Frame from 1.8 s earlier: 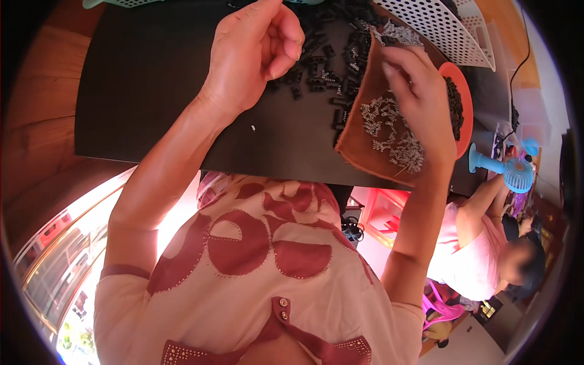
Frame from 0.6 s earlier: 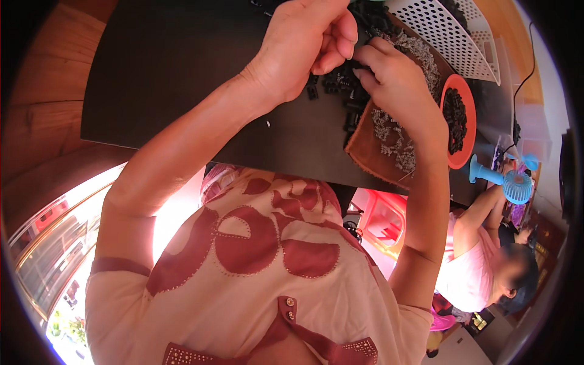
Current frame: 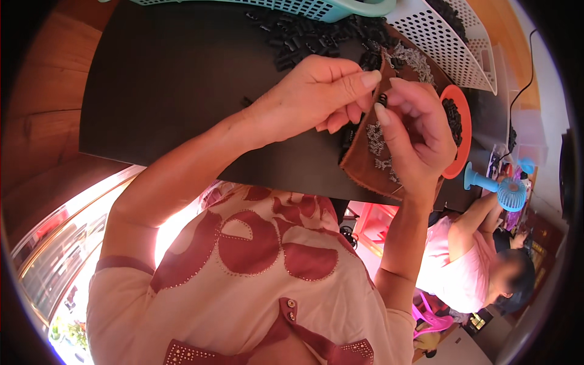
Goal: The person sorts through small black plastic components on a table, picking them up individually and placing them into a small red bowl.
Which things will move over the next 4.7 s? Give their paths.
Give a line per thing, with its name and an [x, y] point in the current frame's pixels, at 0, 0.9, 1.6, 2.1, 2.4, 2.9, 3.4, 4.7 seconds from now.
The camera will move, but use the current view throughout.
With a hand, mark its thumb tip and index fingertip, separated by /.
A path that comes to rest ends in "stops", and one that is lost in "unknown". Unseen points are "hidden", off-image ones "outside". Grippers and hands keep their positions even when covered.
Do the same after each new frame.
black plastic housing: [382, 99] [324, 26] [325, 26] [326, 27] [326, 27] [329, 29] [329, 33] [352, 53]
left hand: [373, 69]/[363, 104] [310, 16]/[318, 35] [291, 5]/[309, 27] [297, 9]/[313, 33] [301, 11]/[317, 34] [315, 21]/[325, 43] [315, 22]/[326, 45] [340, 40]/[349, 72]
right hand: [378, 105]/[391, 81] [373, 65]/[369, 55] [384, 64]/[381, 54] [375, 72]/[373, 62] [355, 74]/[354, 65] [372, 75]/[373, 69] [360, 53]/[362, 49] [362, 62]/[364, 53]

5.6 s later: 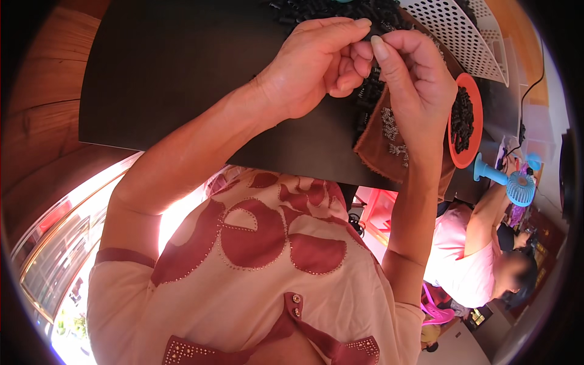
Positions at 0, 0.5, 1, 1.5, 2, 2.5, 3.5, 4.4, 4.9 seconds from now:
black plastic housing: [370, 33] [369, 36] [372, 32] [347, 13] [362, 35] [373, 45] [390, 71] [394, 85] [394, 87]
small black plastic plunger: hidden hidden hidden [375, 66] [385, 53] [399, 62] [396, 77] [399, 97] hidden
left hand: [363, 18]/[369, 52] [362, 21]/[366, 53] [364, 22]/[367, 54] outside/[338, 23] [353, 16]/[352, 50] [367, 24]/[364, 55] [387, 51]/[382, 76] [397, 55]/[389, 88] [401, 55]/[385, 88]
right hand: [377, 42]/[380, 40] [384, 38]/[387, 31] [390, 33]/[382, 31] [377, 70]/[381, 63] [391, 52]/[390, 51] [393, 67]/[405, 62] [393, 82]/[401, 79] [382, 97]/[402, 91] [384, 96]/[400, 65]

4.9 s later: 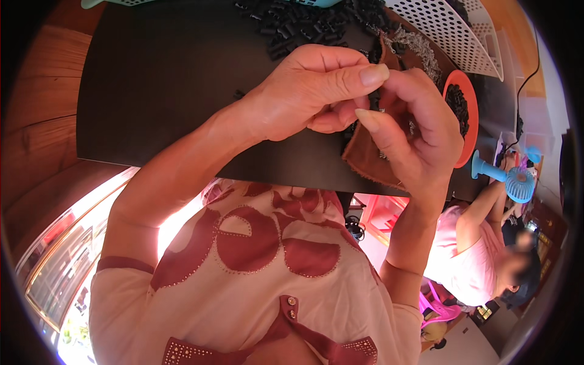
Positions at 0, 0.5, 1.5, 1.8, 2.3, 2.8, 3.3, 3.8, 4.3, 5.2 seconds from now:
black plastic housing: [374, 98] [371, 117] hidden hidden hidden hidden hidden hidden hidden hidden
black plastic housing: hidden hidden hidden hidden [348, 46] [366, 56] [368, 64] [326, 10] [330, 16] [358, 57]
left hand: [380, 64]/[365, 98] [384, 79]/[372, 118] outside/[293, 37] outside/[298, 29] outside/[289, 15] [322, 2]/[326, 34] [368, 39]/[359, 67] outside/[325, 16] [303, 4]/[312, 20] [352, 37]/[354, 63]
right hand: [365, 107]/[381, 74] [348, 117]/[376, 107] [404, 81]/[404, 74] [372, 54]/[371, 50] [351, 49]/[352, 37] [369, 66]/[376, 55] [369, 70]/[375, 56] [391, 62]/[389, 54] [365, 27]/[370, 25] [383, 66]/[380, 69]

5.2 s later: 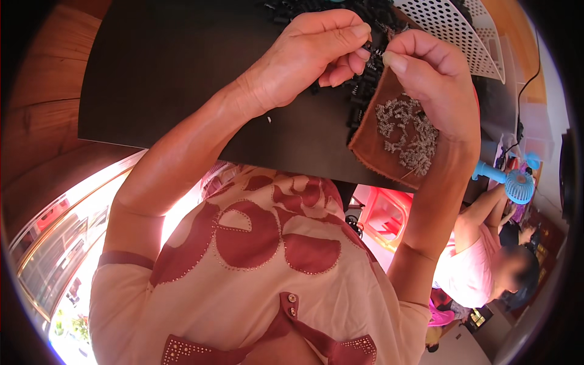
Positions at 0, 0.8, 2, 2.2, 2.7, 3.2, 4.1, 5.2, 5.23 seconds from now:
black plastic housing: [367, 47] hidden hidden hidden [361, 37] [369, 44] [373, 58] [371, 84] [371, 84]
small black plastic plunger: hidden hidden [353, 52] [373, 50] [385, 47] [382, 50] [382, 66] hidden hidden
left hand: [361, 28]/[363, 53] [346, 1]/[356, 29] outside/[327, 6] outside/[331, 8] [354, 17]/[361, 41] [359, 18]/[370, 40] [373, 33]/[374, 62] [386, 49]/[370, 83] [386, 49]/[370, 83]
right hand: [390, 55]/[387, 59] [385, 46]/[384, 45] [360, 53]/[357, 42] [376, 53]/[372, 44] [395, 52]/[390, 40] [382, 57]/[383, 50] [373, 73]/[385, 69] [348, 88]/[373, 76] [348, 88]/[374, 77]

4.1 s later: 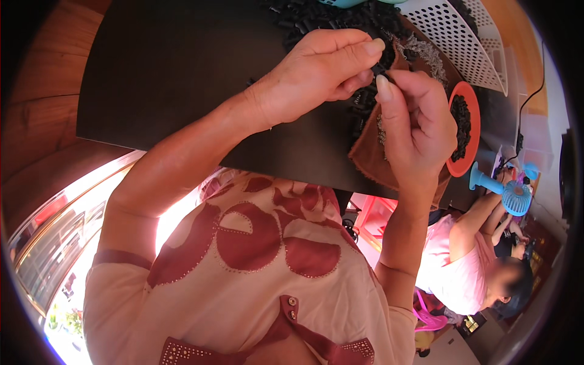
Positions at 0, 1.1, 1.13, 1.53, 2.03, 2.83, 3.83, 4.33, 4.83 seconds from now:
black plastic housing: [379, 69] [374, 96] [375, 96] [444, 114] hidden hidden hidden hidden hidden
black plastic housing: hidden hidden hidden hidden hidden [365, 49] [349, 13] [349, 19] [350, 22]
left hand: [381, 45]/[379, 74] [392, 62]/[373, 95] [392, 62]/[374, 94] [375, 43]/[347, 89] outside/[329, 29] outside/[330, 1] [360, 14]/[361, 37] [336, 6]/[347, 16] unknown
right hand: [377, 84]/[389, 81] [351, 99]/[377, 89] [351, 99]/[378, 89] [428, 115]/[443, 110] [443, 101]/[443, 98] [369, 52]/[372, 41] [398, 68]/[403, 60] [384, 87]/[380, 76] [389, 76]/[385, 60]

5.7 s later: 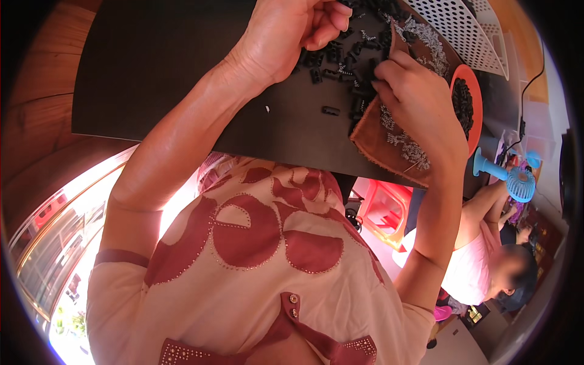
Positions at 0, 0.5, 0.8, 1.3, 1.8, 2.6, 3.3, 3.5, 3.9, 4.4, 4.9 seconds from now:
black plastic housing: [346, 4] [342, 0] outside [356, 11] [367, 15] [351, 2] [347, 1] [345, 1] [347, 3] [349, 5] [366, 24]
small black plastic plunger: hidden hidden hidden hidden hidden hidden hidden hidden [352, 55] [369, 44] [383, 39]
left hand: outside/[343, 3] outside/[349, 2] outside outside/[356, 25] [359, 1]/[367, 31] outside/[343, 3] outside/[339, 4] outside/[334, 2] outside outside/[342, 5] outside/[357, 16]
right hand: [387, 80]/[392, 78] [380, 23]/[379, 16] [370, 18]/[371, 11] [395, 12]/[387, 4] [381, 23]/[377, 9] [374, 80]/[378, 71] [378, 38]/[378, 33] [384, 38]/[383, 31] [360, 59]/[364, 51] [373, 51]/[378, 51] [383, 46]/[384, 35]

